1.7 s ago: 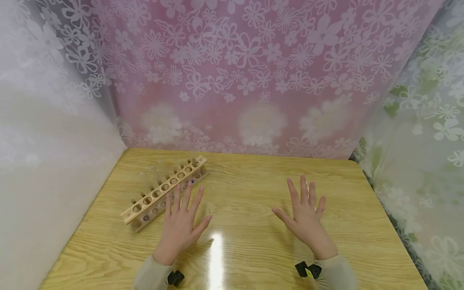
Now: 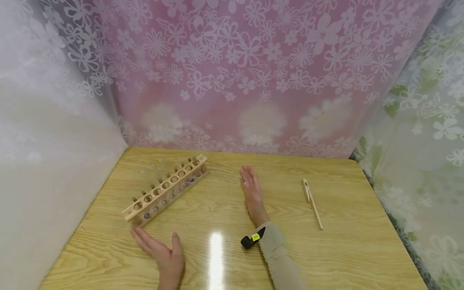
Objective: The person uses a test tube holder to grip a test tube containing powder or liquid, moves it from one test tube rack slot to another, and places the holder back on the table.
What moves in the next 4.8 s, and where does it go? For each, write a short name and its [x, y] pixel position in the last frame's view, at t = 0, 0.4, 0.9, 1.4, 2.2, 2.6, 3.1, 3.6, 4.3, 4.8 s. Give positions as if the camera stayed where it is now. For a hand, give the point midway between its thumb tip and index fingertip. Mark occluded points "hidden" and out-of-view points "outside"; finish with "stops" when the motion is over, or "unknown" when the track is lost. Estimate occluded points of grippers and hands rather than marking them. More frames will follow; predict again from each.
wooden test tube rack: [167, 191] [167, 191] [167, 191] [166, 190] [170, 190] [176, 188] [185, 184] [197, 180] [213, 176] [226, 176]
glass test tube with dark contents: [195, 163] [195, 163] [195, 163] [195, 162] [200, 163] [207, 163] [217, 164] [229, 165] [245, 167] [259, 168]
left hand: [163, 231] [153, 229] [152, 223] [150, 221] [155, 219] [159, 213] [165, 210] [173, 198] [186, 189] [198, 187]
right hand: [251, 174] [232, 171] [214, 169] [211, 170] [215, 167] [221, 167] [230, 169] [243, 171] [259, 178] [271, 180]

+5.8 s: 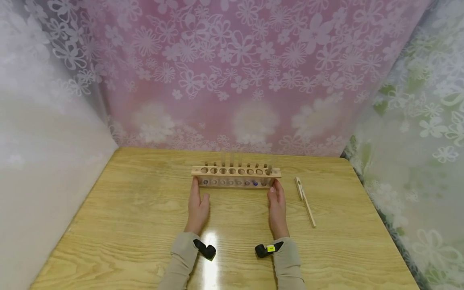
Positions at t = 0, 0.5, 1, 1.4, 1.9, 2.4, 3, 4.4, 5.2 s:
wooden test tube holder clamp: [304, 196] [304, 196] [304, 196] [304, 196] [304, 196] [304, 196] [304, 194] [298, 184] [299, 171]
right hand: [279, 183] [279, 183] [291, 187] [291, 188] [303, 188] [309, 192] [309, 195] [301, 184] [303, 174]

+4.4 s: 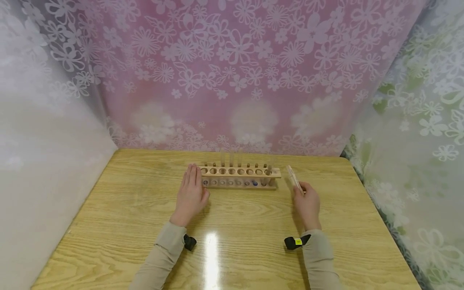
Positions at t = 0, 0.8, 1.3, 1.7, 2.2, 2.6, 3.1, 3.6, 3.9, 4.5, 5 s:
wooden test tube holder clamp: [297, 184] [298, 171] [297, 164] [292, 166] [289, 164] [289, 163] [285, 161] [283, 160] [282, 160] [282, 163] [279, 167]
right hand: [301, 184] [302, 174] [302, 168] [299, 169] [298, 168] [298, 167] [295, 165] [294, 164] [294, 164] [293, 167] [290, 172]

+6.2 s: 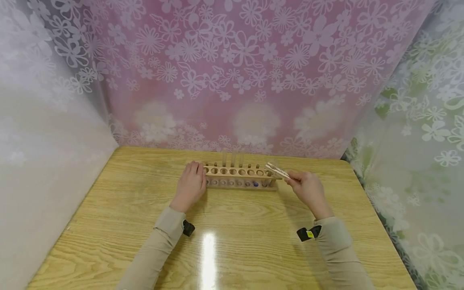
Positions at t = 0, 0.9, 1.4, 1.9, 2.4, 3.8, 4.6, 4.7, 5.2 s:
wooden test tube holder clamp: [281, 173] [288, 166] [290, 161] [282, 161] [275, 165] [271, 170] [272, 166] [272, 165] [274, 162]
glass test tube with dark contents: [270, 172] [273, 168] [275, 162] [267, 163] [263, 168] stops
right hand: [291, 176] [297, 170] [299, 165] [291, 165] [285, 168] [281, 173] [282, 169] [282, 168] [284, 165]

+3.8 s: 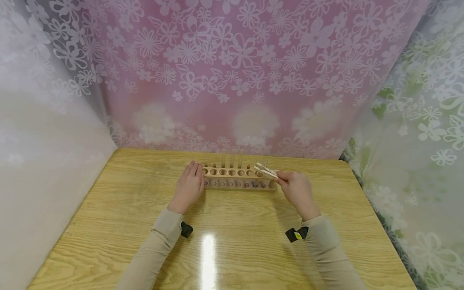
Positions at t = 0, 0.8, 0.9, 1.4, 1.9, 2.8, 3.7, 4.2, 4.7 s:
wooden test tube holder clamp: [270, 172] [270, 169] [270, 168] [273, 165] [275, 161] [309, 171] [313, 192] [310, 193] [309, 195]
right hand: [280, 176] [280, 172] [280, 171] [283, 168] [285, 165] [313, 174] [318, 195] stops

